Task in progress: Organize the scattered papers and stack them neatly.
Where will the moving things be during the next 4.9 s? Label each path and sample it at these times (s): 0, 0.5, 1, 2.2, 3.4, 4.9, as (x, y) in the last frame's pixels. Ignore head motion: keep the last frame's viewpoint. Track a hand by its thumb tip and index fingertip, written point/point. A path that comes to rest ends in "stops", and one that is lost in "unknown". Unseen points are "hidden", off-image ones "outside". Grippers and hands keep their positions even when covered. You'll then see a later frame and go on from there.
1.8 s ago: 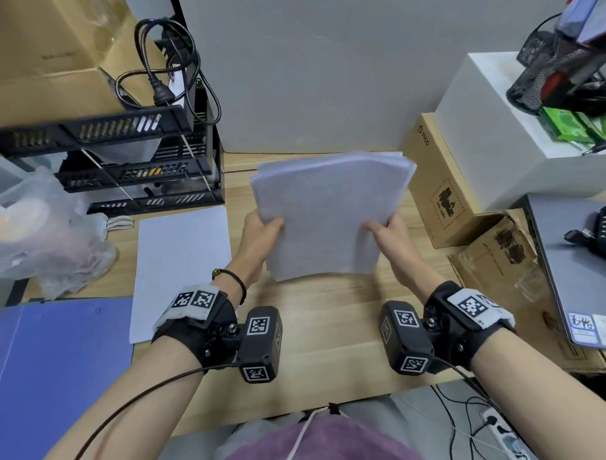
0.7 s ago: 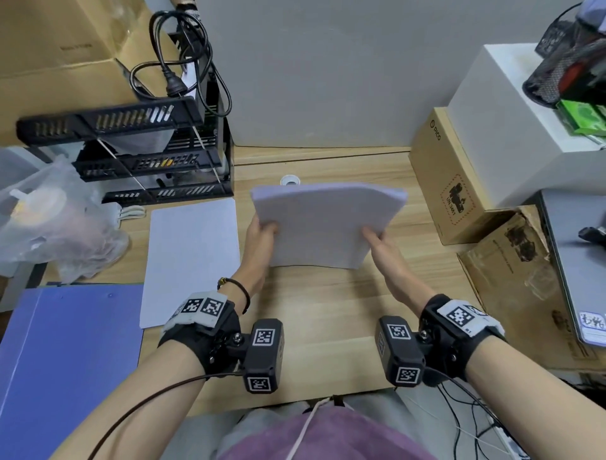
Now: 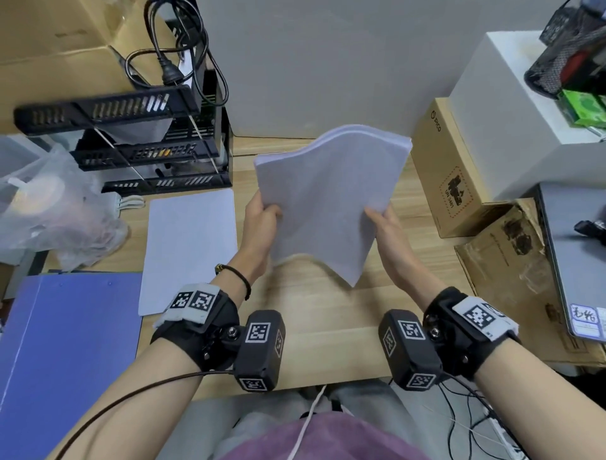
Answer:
thick stack of white paper: (328, 199) (328, 212) (328, 227) (341, 210) (319, 252) (196, 245)
left hand: (276, 216)/(287, 191) (272, 218)/(282, 209) (274, 229)/(288, 226) (279, 212)/(276, 197) (296, 262)/(291, 259) (160, 245)/(161, 243)
right hand: (365, 211)/(362, 195) (376, 225)/(363, 218) (379, 231)/(367, 231) (400, 222)/(402, 201) (369, 262)/(363, 266) (242, 231)/(237, 228)

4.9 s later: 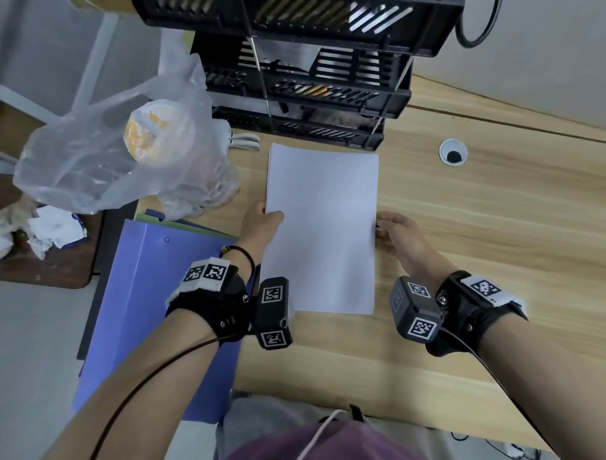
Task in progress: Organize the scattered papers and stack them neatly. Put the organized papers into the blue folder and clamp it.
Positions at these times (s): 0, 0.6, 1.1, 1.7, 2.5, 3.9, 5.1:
thick stack of white paper: (320, 229) (431, 219) (500, 259) (517, 259) (522, 242) (464, 220) (442, 167)
left hand: (279, 217)/(280, 215) (391, 228)/(388, 204) (434, 268)/(447, 228) (450, 246)/(453, 221) (446, 260)/(450, 232) (410, 221)/(407, 205) (376, 201)/(375, 192)
right hand: (380, 225)/(372, 217) (471, 237)/(452, 229) (565, 284)/(554, 247) outside/(596, 249) (588, 273)/(563, 252) (514, 242)/(501, 247) (508, 238)/(506, 222)

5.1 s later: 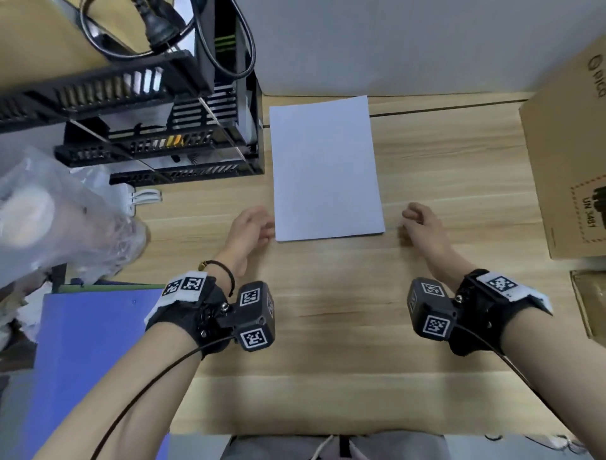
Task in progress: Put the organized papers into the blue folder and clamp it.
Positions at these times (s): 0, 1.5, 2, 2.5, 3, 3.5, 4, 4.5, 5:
blue folder: (95, 365) (199, 368) (316, 366) (366, 360) (333, 406) (258, 416) (278, 357) (287, 344) (288, 348)
left hand: (265, 219)/(267, 211) (132, 403)/(122, 400) (248, 380)/(255, 389) (299, 369)/(311, 352) (290, 372)/(296, 345) (156, 373)/(169, 340) (172, 334)/(158, 300) (269, 305)/(270, 286) (279, 235)/(283, 226)
right hand: (407, 221)/(406, 206) (243, 365)/(243, 358) (379, 372)/(374, 373) (449, 365)/(432, 361) (366, 383)/(360, 383) (219, 385)/(218, 369) (373, 354)/(370, 336) (384, 308)/(380, 287) (389, 230)/(393, 219)

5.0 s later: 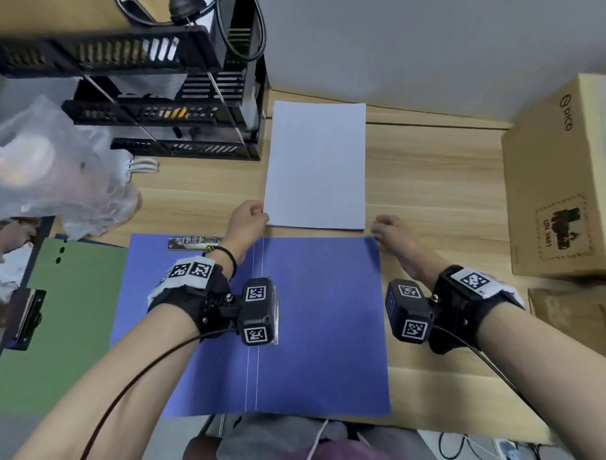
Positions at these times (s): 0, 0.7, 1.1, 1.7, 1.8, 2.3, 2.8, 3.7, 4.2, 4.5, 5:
batch of white sheets: hidden (318, 162) (317, 162) (334, 166) (341, 182) (334, 283) (328, 323) stops
left hand: (264, 218)/(270, 210) (269, 210)/(272, 208) (270, 202)/(276, 192) (286, 195)/(280, 182) (294, 199)/(295, 187) (273, 274)/(280, 264) (261, 298)/(267, 282) (263, 336)/(260, 328) (269, 338)/(259, 330) (262, 333)/(259, 325) (242, 279)/(248, 265)
right hand: (368, 227)/(373, 219) (357, 209)/(356, 214) (357, 204)/(353, 195) (382, 221)/(374, 203) (389, 239)/(380, 223) (376, 299)/(369, 284) (374, 329)/(364, 320) (369, 340)/(360, 330) (369, 339)/(360, 328) (370, 334)/(369, 323) (378, 286)/(375, 273)

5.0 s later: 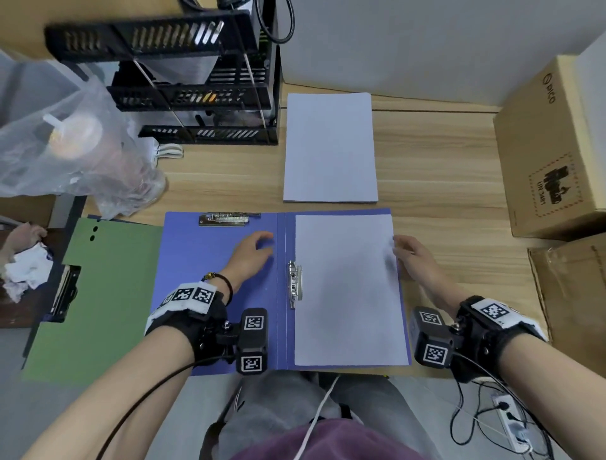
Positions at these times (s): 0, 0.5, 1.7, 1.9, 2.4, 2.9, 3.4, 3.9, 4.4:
batch of white sheets: hidden hidden hidden (332, 142) (336, 140) (337, 159) (313, 239) (292, 204) (248, 199)
left hand: (269, 248)/(272, 237) (276, 246)/(275, 229) (289, 189)/(304, 181) (288, 188)/(303, 179) (295, 178)/(294, 169) (305, 187)/(302, 179) (275, 260)/(278, 249) (237, 241)/(240, 225) (200, 224)/(195, 198)
right hand: (395, 247)/(390, 238) (377, 240)/(366, 240) (374, 190)/(384, 186) (371, 184)/(366, 179) (373, 187)/(364, 174) (386, 206)/(382, 203) (355, 255)/(358, 252) (339, 257)/(331, 240) (308, 233)/(292, 209)

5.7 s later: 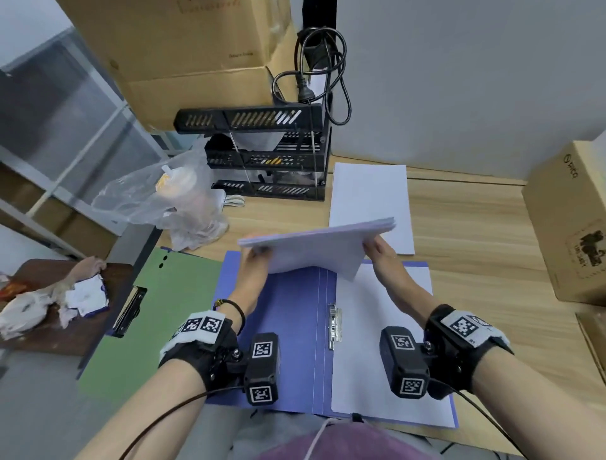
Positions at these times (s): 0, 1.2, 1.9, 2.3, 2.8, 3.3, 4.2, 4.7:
batch of white sheets: (317, 248) (265, 339) (264, 325) (264, 325) (268, 322) stops
left hand: (266, 247)/(269, 237) (220, 320)/(221, 320) (219, 293)/(227, 292) (220, 296)/(230, 292) (249, 267)/(260, 261) (307, 249)/(312, 255) (258, 251)/(261, 250) (260, 254)/(250, 254)
right hand: (363, 239)/(352, 239) (319, 328)/(318, 330) (313, 302)/(317, 297) (311, 299)/(318, 294) (336, 283)/(328, 281) (340, 264)/(338, 272) (336, 260)/(334, 270) (335, 260)/(332, 272)

